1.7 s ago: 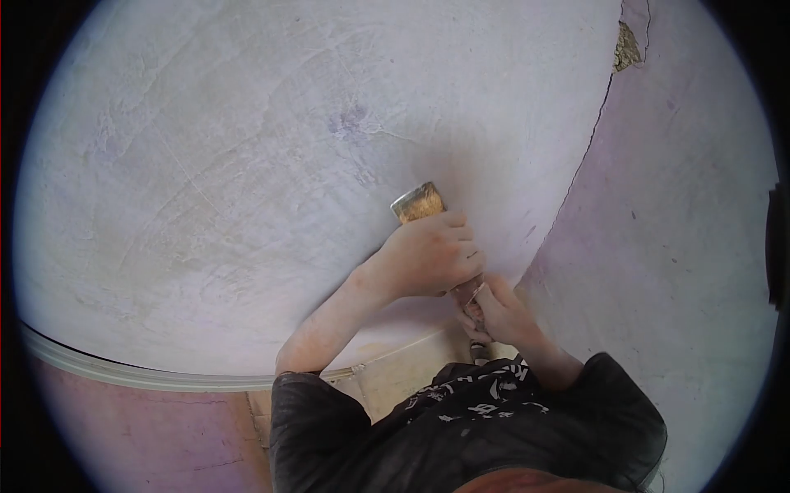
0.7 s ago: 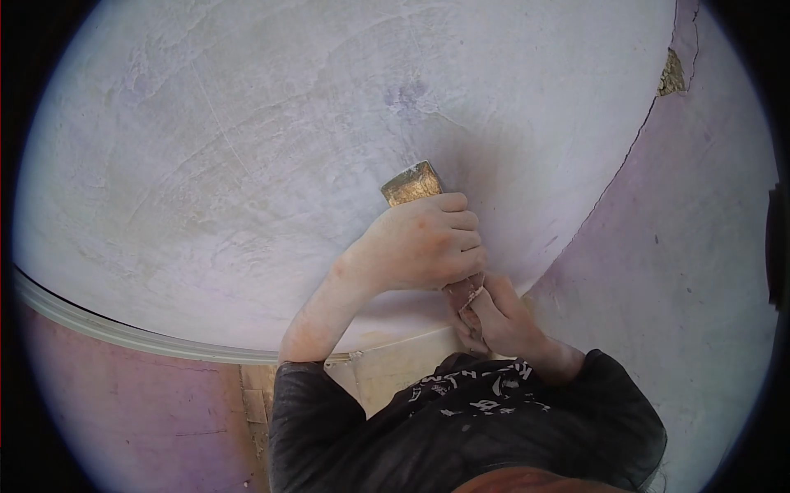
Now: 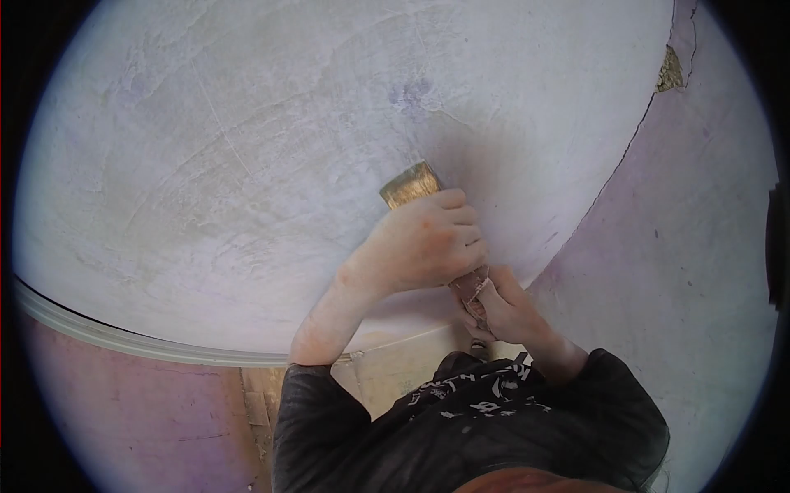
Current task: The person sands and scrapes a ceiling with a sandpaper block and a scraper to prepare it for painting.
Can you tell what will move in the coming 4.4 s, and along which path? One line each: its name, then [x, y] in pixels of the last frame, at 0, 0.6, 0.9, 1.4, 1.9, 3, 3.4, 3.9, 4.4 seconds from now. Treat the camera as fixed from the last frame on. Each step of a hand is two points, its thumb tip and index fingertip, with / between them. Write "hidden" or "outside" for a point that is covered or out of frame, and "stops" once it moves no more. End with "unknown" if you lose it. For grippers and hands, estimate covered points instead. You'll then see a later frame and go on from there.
rusty metal scraper: [418, 194] [396, 164] [398, 170] [382, 153] [417, 195] [416, 456] [406, 492] outside outside
folded reddish-brown sandpaper: [468, 282] [454, 272] [455, 276] [444, 262] [461, 276] [359, 461] outside outside outside
left hand: [462, 258]/[457, 258] [455, 252]/[443, 250] [452, 259]/[441, 258] [442, 242]/[435, 238] [458, 261]/[455, 260] [374, 463]/[371, 454] outside outside outside
right hand: [467, 270]/[468, 304] [460, 255]/[448, 300] [457, 268]/[446, 310] [450, 254]/[432, 286] [465, 271]/[451, 306] [421, 475]/[425, 451] outside outside outside

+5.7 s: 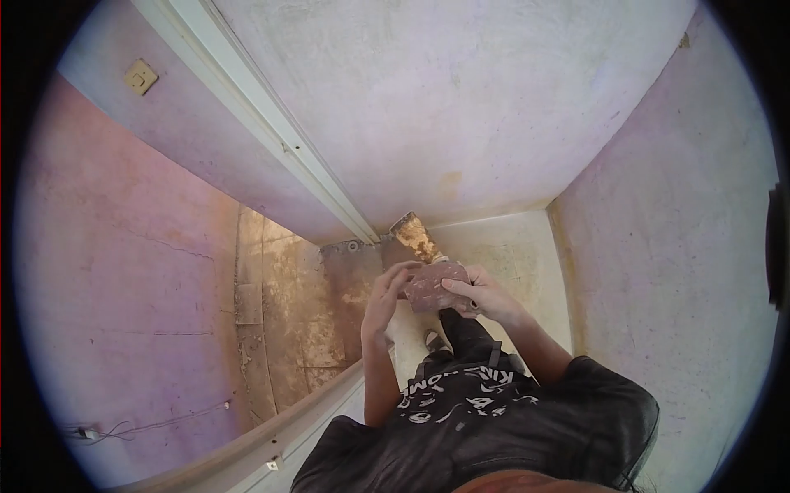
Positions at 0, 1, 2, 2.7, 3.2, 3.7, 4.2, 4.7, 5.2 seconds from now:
rusty metal scraper: [423, 246] [434, 151] [395, 163] [354, 136] [342, 120] [339, 111] [341, 118] [340, 113] [337, 112]
folded reddish-brown sandpaper: [436, 286] [474, 164] [438, 159] [433, 88] [421, 12] [446, 24] [383, 72] [419, 81] [437, 69]
left hand: [412, 274]/[415, 263] [464, 168]/[458, 154] [416, 172]/[410, 172] [357, 145]/[366, 137] [346, 129]/[356, 122] [344, 118]/[352, 118] [347, 123]/[351, 124] [347, 121]/[352, 117] [347, 119]/[352, 117]
right hand: [446, 282]/[441, 293] [490, 160]/[478, 152] [445, 155]/[434, 149] [425, 91]/[435, 80] [405, 28]/[410, 5] [440, 31]/[444, 10] [423, 58]/[424, 38] [414, 90]/[408, 69] [430, 72]/[434, 56]

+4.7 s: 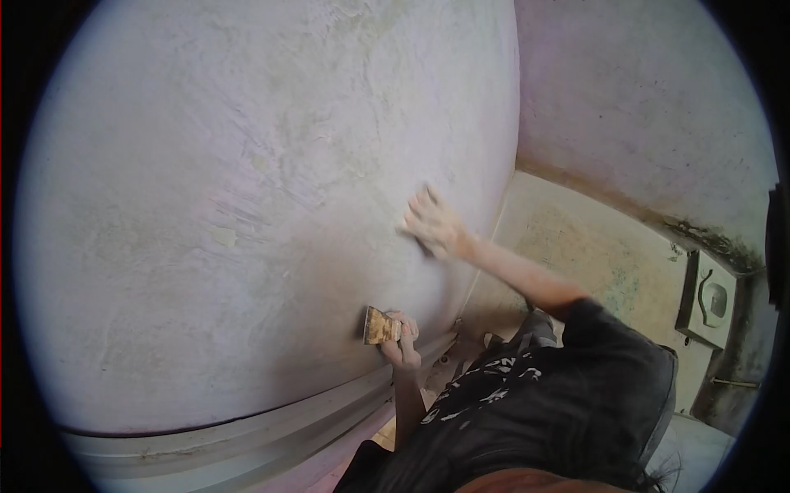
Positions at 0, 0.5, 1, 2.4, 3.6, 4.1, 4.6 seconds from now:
folded reddish-brown sandpaper: [422, 218] [430, 189] [428, 247] [405, 222] [416, 206] [420, 217] [418, 219]
right hand: [422, 231]/[401, 219] [423, 198]/[413, 178] [433, 260]/[415, 250] [404, 239]/[395, 222] [409, 222]/[412, 196] [411, 227]/[411, 205] [409, 231]/[411, 211]

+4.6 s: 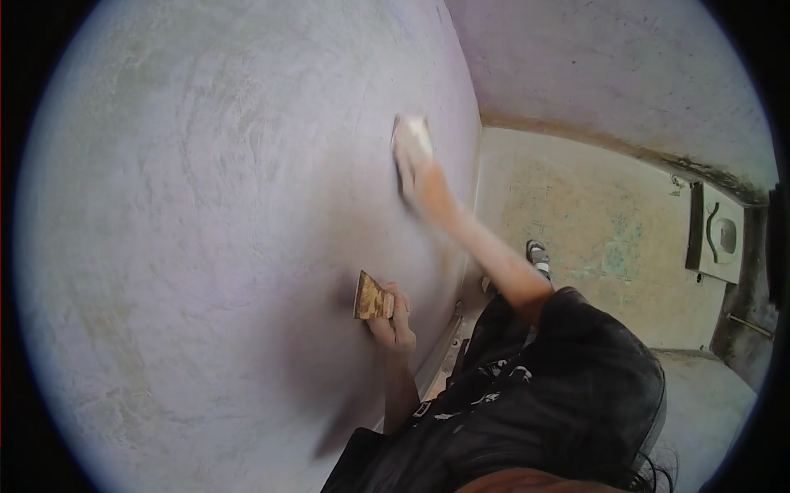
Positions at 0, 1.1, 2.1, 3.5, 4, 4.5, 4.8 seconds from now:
rusty metal scraper: [379, 302] [366, 307] [366, 315] [334, 313] [333, 306] [321, 323] [332, 332]
folded reddish-brown sandpaper: [413, 141] [397, 183] [381, 165] [363, 136] [366, 136] [397, 71] [349, 90]
left hand: [398, 302]/[395, 287] [385, 304]/[380, 290] [378, 319]/[347, 298] [353, 326]/[328, 314] [357, 317]/[338, 307] [343, 329]/[317, 318] [350, 339]/[323, 329]
right hand: [402, 158]/[400, 130] [388, 202]/[382, 175] [368, 191]/[358, 165] [344, 164]/[343, 127] [357, 163]/[350, 133] [384, 77]/[371, 72] [341, 136]/[326, 104]

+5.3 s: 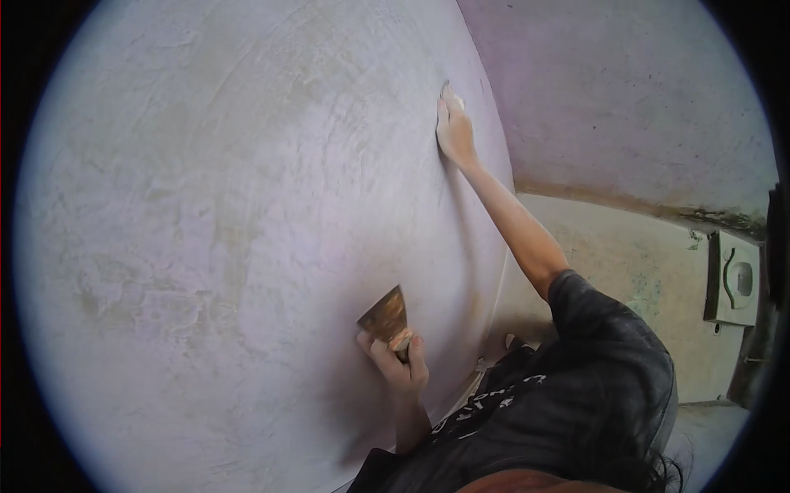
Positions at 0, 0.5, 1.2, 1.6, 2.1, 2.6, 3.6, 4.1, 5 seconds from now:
rusty metal scraper: [394, 332] [400, 303] [398, 281] [399, 285] [398, 292] [396, 292] [409, 304] [419, 306] [426, 285]
folded reddish-brown sandpaper: [453, 102] [448, 159] [445, 148] [454, 116] [452, 134] [445, 83] [429, 123] [463, 233] [531, 301]
left hand: [409, 342]/[389, 329] [418, 314]/[391, 299] [416, 298]/[393, 282] [422, 298]/[397, 283] [422, 304]/[393, 287] [418, 307]/[392, 290] [442, 310]/[409, 302] [474, 301]/[439, 304] [467, 279]/[445, 265]
right hand: [441, 107]/[441, 91] [432, 165]/[434, 141] [435, 159]/[433, 134] [439, 131]/[434, 105] [438, 138]/[436, 131] [435, 96]/[434, 77] [427, 142]/[413, 120] [459, 201]/[451, 216] [499, 296]/[483, 312]

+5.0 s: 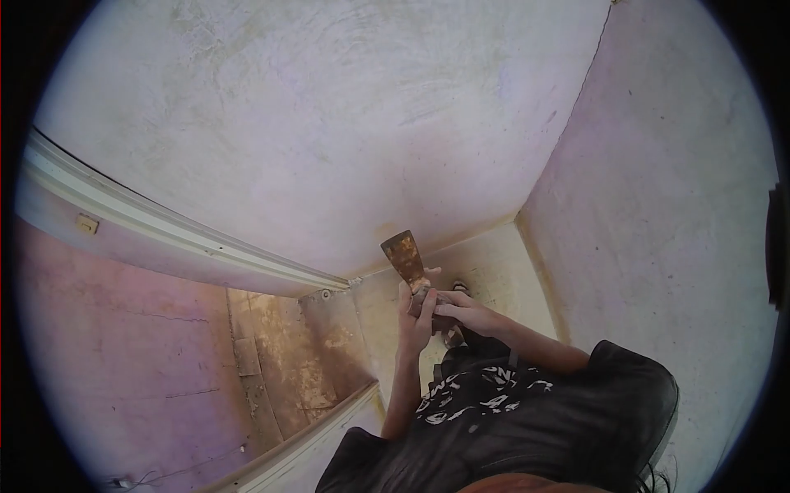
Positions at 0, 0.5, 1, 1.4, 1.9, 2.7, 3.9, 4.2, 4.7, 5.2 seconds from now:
rusty metal scraper: [413, 274] [469, 225] [502, 139] [504, 119] [497, 104] [495, 97] [478, 94] [474, 94] [475, 93] [462, 91]
folded reddish-brown sandpaper: [442, 322] [423, 290] [470, 168] [480, 136] [486, 120] [486, 113] [470, 109] [466, 109] [467, 108] [454, 107]
left hand: [430, 291]/[429, 274] [424, 269]/[428, 251] [486, 160]/[477, 149] [493, 119]/[489, 121] [494, 103]/[497, 109] [491, 99]/[496, 102] [475, 94]/[482, 101] [468, 93]/[474, 98] [469, 91]/[476, 97] [453, 89]/[463, 93]
right hand: [434, 307]/[421, 301] [479, 252]/[463, 253] [520, 159]/[519, 159] [520, 134]/[510, 139] [520, 123]/[514, 126] [520, 113]/[522, 114] [507, 111]/[506, 107] [503, 110]/[503, 107] [504, 107]/[504, 105] [495, 102]/[496, 101]

